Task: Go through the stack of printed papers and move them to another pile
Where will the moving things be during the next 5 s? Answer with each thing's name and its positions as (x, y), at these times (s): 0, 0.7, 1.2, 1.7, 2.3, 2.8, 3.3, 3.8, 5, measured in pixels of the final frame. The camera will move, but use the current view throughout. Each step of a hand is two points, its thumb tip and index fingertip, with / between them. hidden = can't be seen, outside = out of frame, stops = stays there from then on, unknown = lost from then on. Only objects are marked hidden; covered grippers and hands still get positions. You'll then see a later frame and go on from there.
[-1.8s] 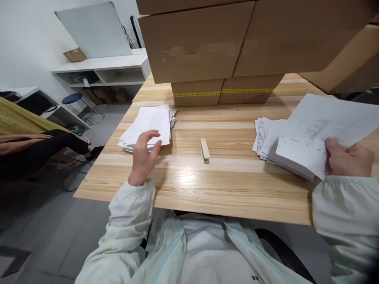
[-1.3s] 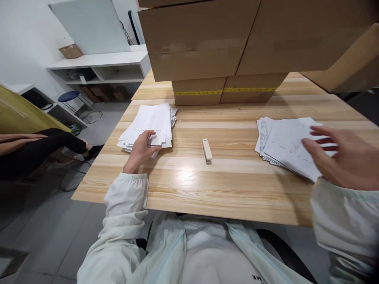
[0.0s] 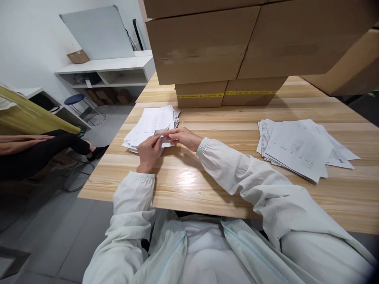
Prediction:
white paper set with printed table: (156, 125) (197, 145) (215, 173) (239, 210) (238, 194) (242, 190) (243, 193) (240, 193) (310, 142)
left hand: (160, 138)/(161, 134) (179, 180)/(170, 165) (188, 167)/(189, 165) (213, 188)/(211, 188) (213, 186)/(215, 178) (215, 185)/(216, 175) (215, 184)/(216, 174) (215, 185)/(217, 176) (165, 148)/(162, 139)
right hand: (167, 138)/(163, 136) (209, 157)/(199, 154) (218, 176)/(209, 170) (242, 193)/(237, 188) (240, 171)/(240, 158) (246, 156)/(243, 147) (196, 136)/(197, 142) (194, 139)/(194, 143) (304, 141)/(309, 144)

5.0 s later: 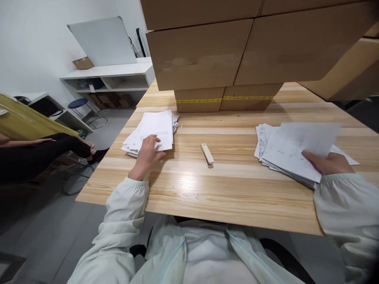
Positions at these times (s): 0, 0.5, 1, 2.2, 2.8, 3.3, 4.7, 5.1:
white paper set with printed table: (302, 148) (295, 152) stops
white paper set with round stamp: (157, 129) (156, 129) (156, 129) (154, 130) (155, 131) (155, 130) (151, 131) (184, 181)
left hand: (163, 153)/(160, 144) (157, 144)/(153, 139) (147, 143)/(148, 135) (155, 144)/(157, 142) (156, 145)/(156, 144) (153, 144)/(153, 143) (150, 147)/(155, 145) (170, 212)/(180, 209)

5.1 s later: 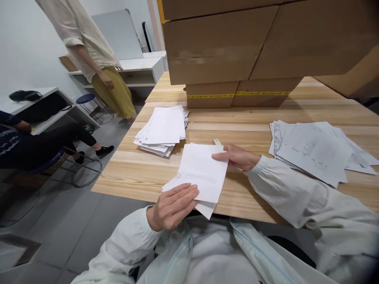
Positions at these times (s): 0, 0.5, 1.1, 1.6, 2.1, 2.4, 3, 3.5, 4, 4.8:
white paper set with round stamp: (200, 175) (235, 185) (247, 182) (250, 193) (261, 205) (257, 193) (258, 186) (258, 191) (256, 193) (251, 194)
left hand: (189, 204)/(199, 201) (208, 177)/(200, 164) (216, 177)/(209, 175) (219, 182)/(214, 182) (235, 180)/(227, 172) (235, 184)/(227, 176) (237, 181)/(235, 174) (235, 181)/(236, 173) (232, 180)/(234, 172) (227, 192)/(236, 189)
right hand: (210, 155)/(210, 156) (259, 179)/(258, 177) (257, 187)/(256, 186) (275, 206)/(267, 196) (248, 173)/(239, 168) (251, 168)/(245, 163) (261, 160)/(254, 154) (206, 135)/(208, 141) (203, 139)/(203, 143) (271, 176)/(258, 167)

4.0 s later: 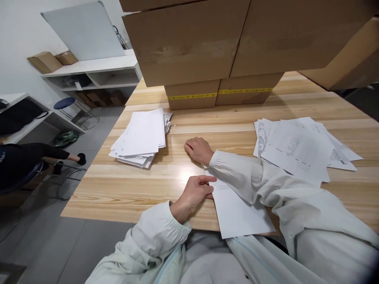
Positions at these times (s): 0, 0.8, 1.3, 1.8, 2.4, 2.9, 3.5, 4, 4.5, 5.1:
white paper set with round stamp: (238, 205) (230, 208) (316, 134) (298, 152) stops
plain white paper set: (142, 133) (142, 133) (142, 133) (143, 131) (141, 130) (142, 131) (144, 130) (143, 129) (156, 157) (173, 188)
left hand: (215, 190)/(217, 180) (207, 209)/(215, 205) (162, 160)/(166, 154) (154, 150)/(149, 145) (132, 146)/(131, 134) (149, 147)/(149, 140) (144, 144)/(146, 143) (149, 144)/(146, 140) (145, 192)/(150, 193) (144, 249)/(126, 241)
right hand: (185, 145)/(187, 149) (252, 188)/(240, 174) (310, 142)/(315, 146) (291, 150)/(292, 135) (162, 141)/(156, 139) unknown

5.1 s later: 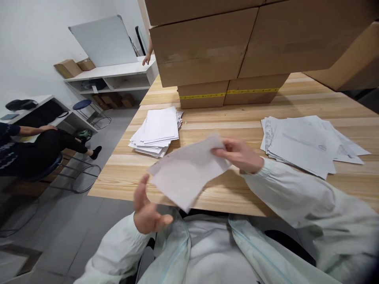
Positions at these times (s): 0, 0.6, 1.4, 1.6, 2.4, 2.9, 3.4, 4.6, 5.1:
plain white paper set: (188, 170) (222, 178) (220, 206) (223, 205) (230, 192) (232, 193) (231, 189) (229, 191) (235, 184)
left hand: (169, 210)/(158, 197) (199, 176)/(197, 175) (187, 186)/(185, 184) (193, 182)/(192, 184) (208, 169)/(199, 162) (210, 171)/(206, 167) (212, 167)/(208, 163) (211, 166)/(206, 163) (208, 174)/(203, 179)
right hand: (210, 154)/(210, 153) (246, 178)/(247, 176) (233, 149)/(223, 145) (215, 149)/(206, 151) (236, 169)/(235, 170) (238, 169)/(237, 167) (245, 159)/(244, 152) (199, 133)/(198, 131) (242, 195)/(232, 190)

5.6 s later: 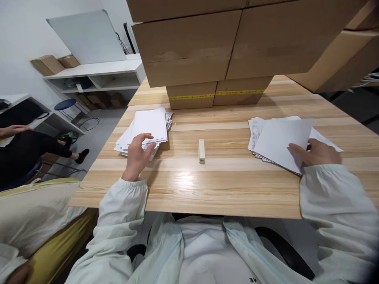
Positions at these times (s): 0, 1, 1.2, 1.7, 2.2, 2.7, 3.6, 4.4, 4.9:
white paper set with faint print: (150, 125) (149, 124) (149, 124) (150, 125) (149, 125) (152, 125) (216, 172) (218, 178) (218, 174)
left hand: (153, 142)/(152, 138) (159, 140)/(154, 134) (158, 139)/(154, 134) (144, 132)/(146, 130) (151, 135)/(151, 130) (154, 136)/(156, 134) (186, 179)/(184, 177) (191, 176)/(188, 174) (191, 178)/(189, 176)
right hand: (290, 130)/(283, 124) (169, 135)/(164, 132) (169, 136)/(165, 132) (165, 137)/(164, 131) (162, 133)/(158, 130) (168, 109)/(162, 124) (248, 173)/(242, 164) (233, 179)/(231, 177) (234, 178)/(235, 180)

